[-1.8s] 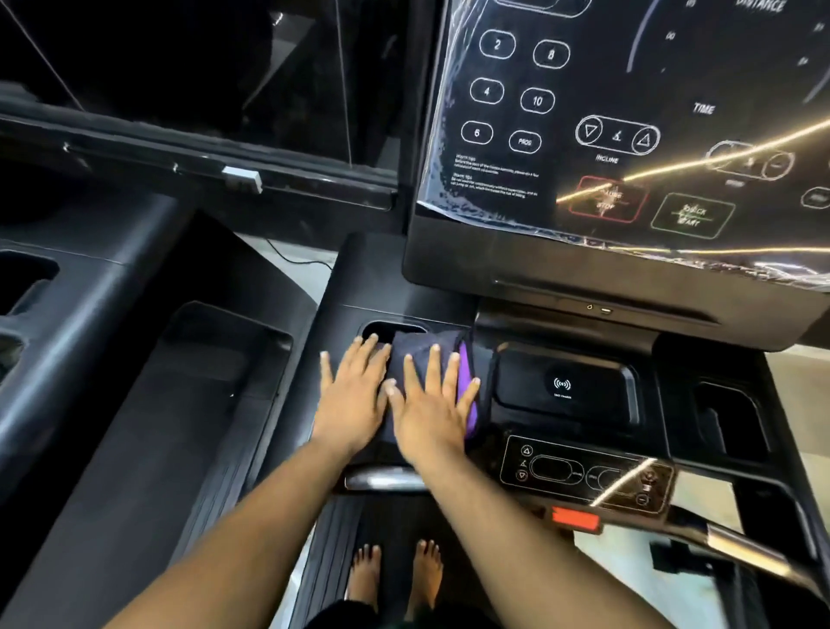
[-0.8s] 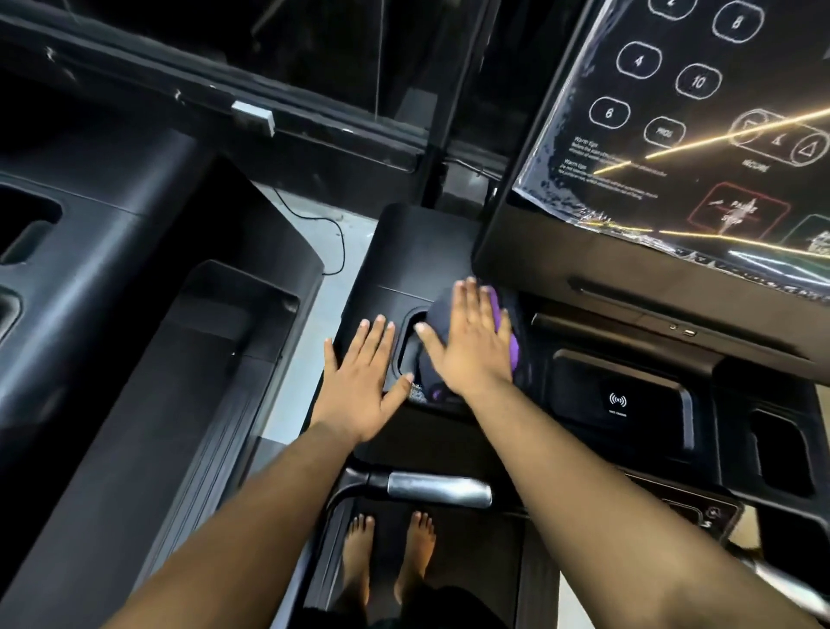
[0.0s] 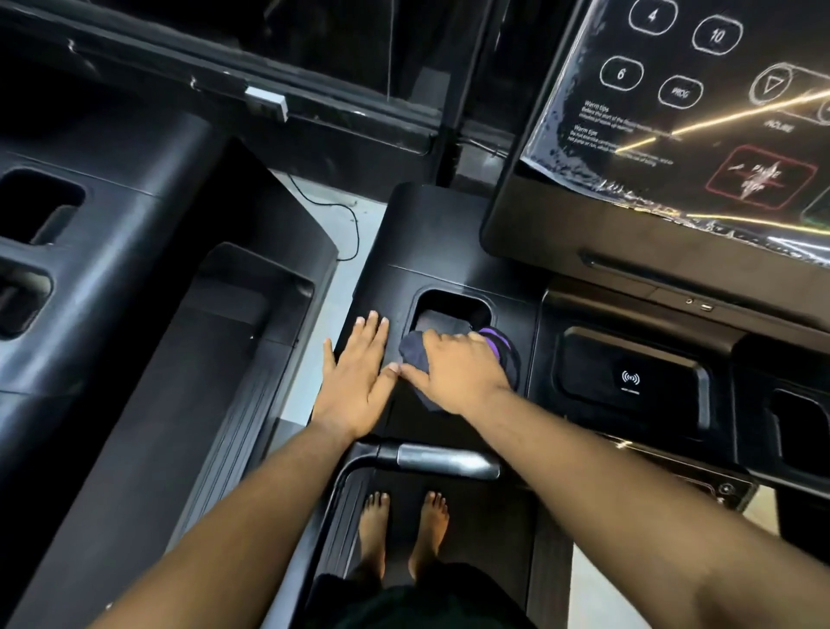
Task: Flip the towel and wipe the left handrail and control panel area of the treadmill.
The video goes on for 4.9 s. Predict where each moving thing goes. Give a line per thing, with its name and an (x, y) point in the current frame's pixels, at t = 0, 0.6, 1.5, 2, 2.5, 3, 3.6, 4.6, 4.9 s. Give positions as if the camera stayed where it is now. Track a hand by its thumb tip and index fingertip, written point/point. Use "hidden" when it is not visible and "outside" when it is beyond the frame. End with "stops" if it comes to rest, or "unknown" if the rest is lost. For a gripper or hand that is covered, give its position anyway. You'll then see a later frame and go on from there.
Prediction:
dark grey and purple towel: (458, 363) (500, 355) (464, 349) (452, 361) (432, 311) (405, 299) (424, 353) (439, 363) (454, 358)
left hand: (391, 361)/(383, 318) (406, 363)/(386, 316) (396, 361)/(384, 317) (393, 358)/(382, 315) (395, 358)/(368, 309) (375, 349)/(352, 307) (381, 351)/(358, 307) (392, 356)/(370, 312) (392, 356)/(370, 312)
right hand: (399, 365)/(438, 351) (460, 385)/(471, 334) (416, 343)/(448, 342) (394, 358)/(426, 352) (419, 311)/(435, 275) (368, 333)/(380, 283) (384, 400)/(396, 341) (401, 372)/(444, 332) (420, 392)/(422, 336)

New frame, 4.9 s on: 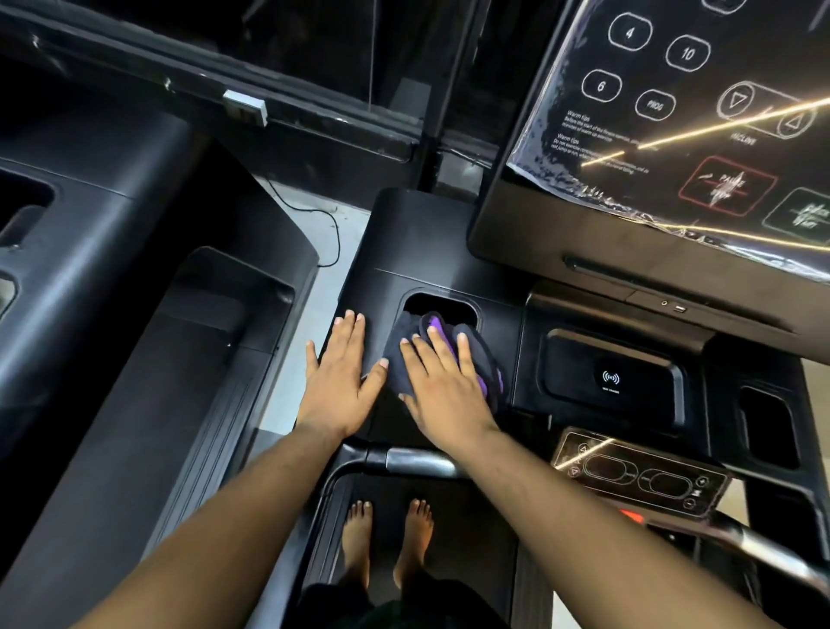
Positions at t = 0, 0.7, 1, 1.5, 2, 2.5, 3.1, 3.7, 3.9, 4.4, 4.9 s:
dark grey and purple towel: (441, 361) (452, 325) (454, 333) (455, 332) (448, 361) (429, 359) (406, 415) outside outside hidden hidden
left hand: (380, 359)/(357, 316) (382, 360)/(360, 316) (382, 362)/(360, 318) (385, 360)/(360, 318) (384, 360)/(361, 316) (380, 365)/(361, 321) (392, 427)/(397, 433) outside outside unknown
right hand: (407, 395)/(409, 339) (417, 346)/(423, 341) (432, 350)/(433, 349) (423, 373)/(437, 344) (403, 401)/(418, 348) (390, 372)/(408, 343) (404, 452)/(384, 406) outside outside unknown

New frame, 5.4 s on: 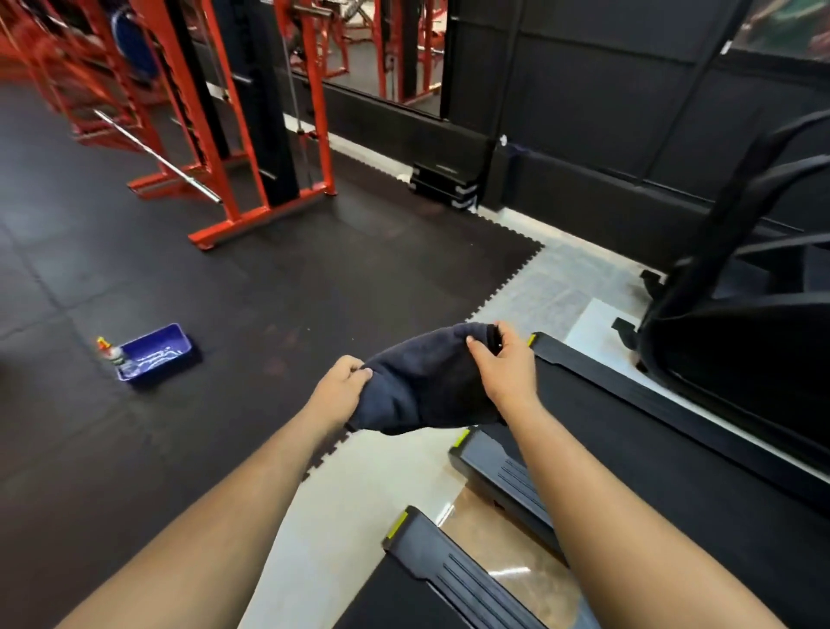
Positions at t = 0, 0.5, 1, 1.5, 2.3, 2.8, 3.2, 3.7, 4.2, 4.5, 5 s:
dark grey and purple towel: (425, 383) (299, 318) (316, 301) (403, 273) (590, 349) (695, 432) outside outside outside outside outside
left hand: (365, 371)/(365, 378) (294, 304)/(294, 293) (318, 289)/(320, 281) (397, 261)/(405, 251) (598, 333)/(610, 334) (716, 420)/(725, 421) outside outside unknown
right hand: (471, 341)/(479, 342) (300, 299)/(302, 291) (321, 293)/(320, 279) (417, 273)/(437, 263) (601, 343)/(613, 357) (722, 444)/(725, 454) outside outside unknown

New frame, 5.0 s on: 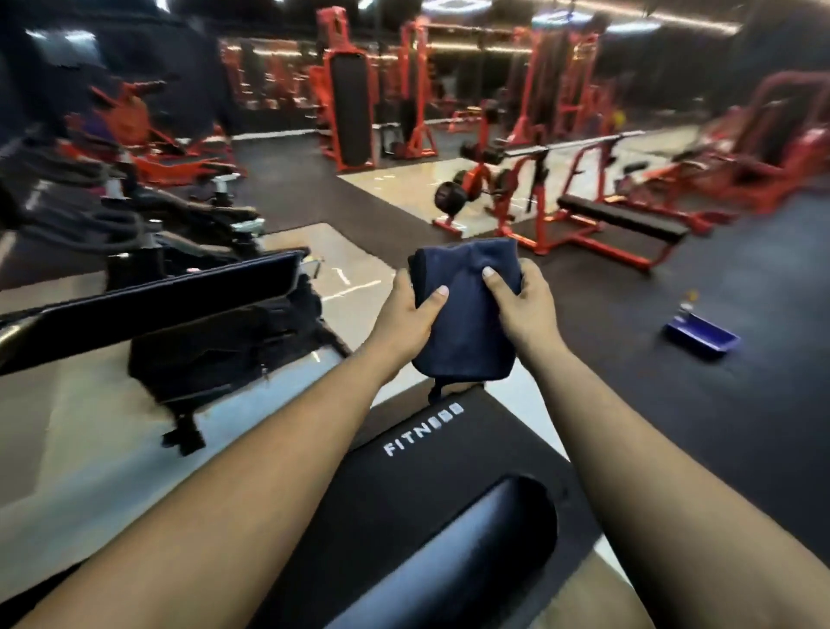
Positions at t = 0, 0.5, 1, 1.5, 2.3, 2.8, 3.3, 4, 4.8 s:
dark grey and purple towel: (466, 310) (526, 430) (468, 542) (534, 537) (469, 536) (518, 525) (537, 588) (434, 574) outside
left hand: (443, 286)/(428, 271) (518, 442)/(505, 399) (397, 603)/(411, 519) (406, 626)/(419, 521) outside/(399, 507) outside/(396, 505) outside/(415, 520) outside/(377, 506) outside/(265, 597)
right hand: (489, 270)/(495, 267) (550, 384)/(573, 368) (435, 552)/(494, 500) (516, 527)/(558, 507) (436, 540)/(487, 497) (488, 521)/(539, 492) (514, 582)/(555, 581) (398, 593)/(448, 538) outside

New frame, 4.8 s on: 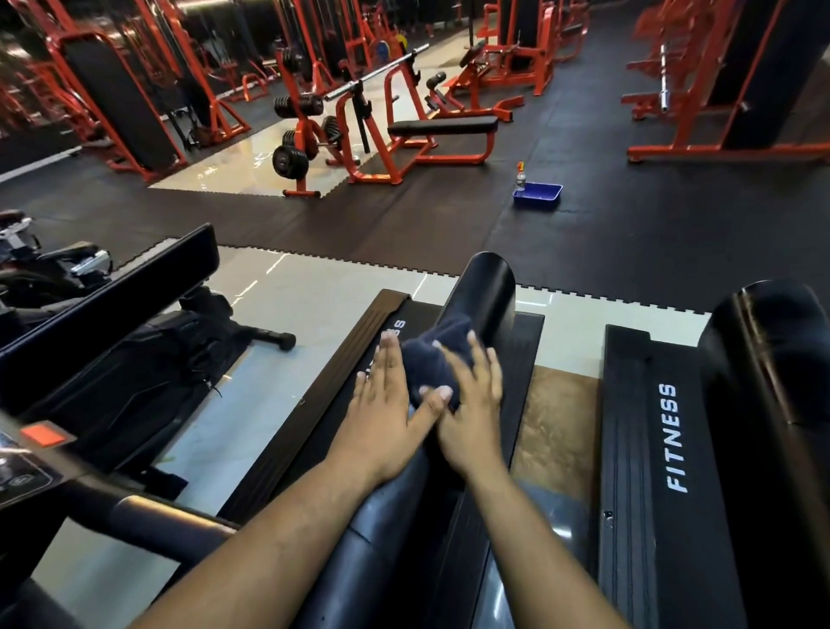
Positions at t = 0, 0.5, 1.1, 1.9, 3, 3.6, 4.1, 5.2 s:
dark grey and purple towel: (438, 361) (479, 372) (486, 333) (398, 446) (361, 500) outside outside (386, 456)
left hand: (446, 392)/(388, 337) (455, 396)/(404, 336) (441, 406)/(399, 348) (365, 579)/(328, 458) outside/(215, 565) outside outside/(195, 617) outside/(251, 544)
right hand: (421, 386)/(436, 341) (453, 391)/(487, 354) (469, 338)/(498, 312) (378, 483)/(403, 421) (339, 528)/(374, 464) outside outside (356, 486)/(386, 431)

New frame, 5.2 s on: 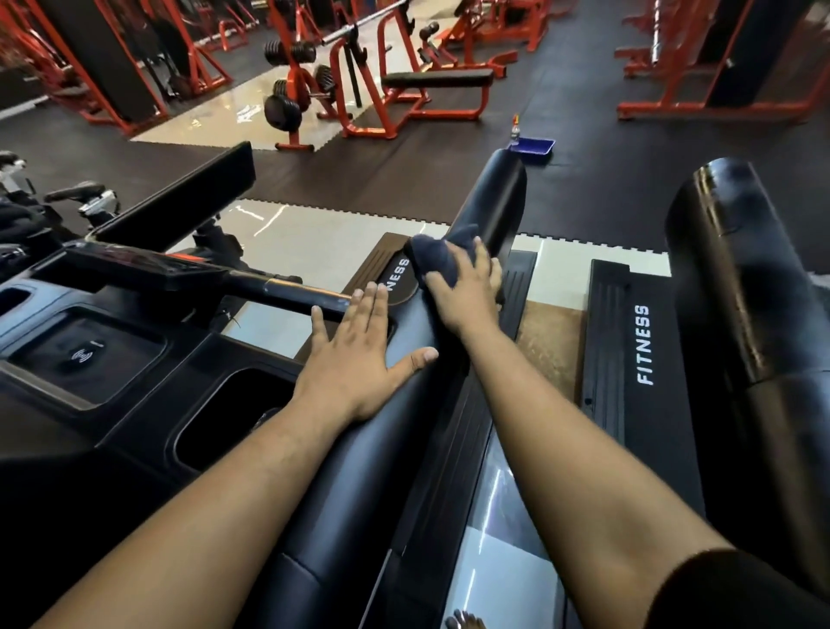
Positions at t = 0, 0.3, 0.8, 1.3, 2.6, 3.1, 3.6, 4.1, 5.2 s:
dark grey and purple towel: (447, 259) (432, 292) (457, 234) (471, 234) (462, 288) (489, 268) (472, 311) (595, 412) outside
left hand: (430, 347)/(375, 284) (431, 348)/(376, 279) (466, 297)/(415, 249) (474, 286)/(415, 233) (452, 300)/(409, 253) (455, 303)/(415, 252) (453, 299)/(415, 255) (578, 386)/(535, 304) outside
right hand: (429, 276)/(446, 246) (410, 316)/(417, 274) (440, 248)/(451, 218) (456, 247)/(474, 217) (442, 305)/(465, 271) (471, 277)/(499, 260) (457, 309)/(478, 287) (579, 395)/(607, 362) outside

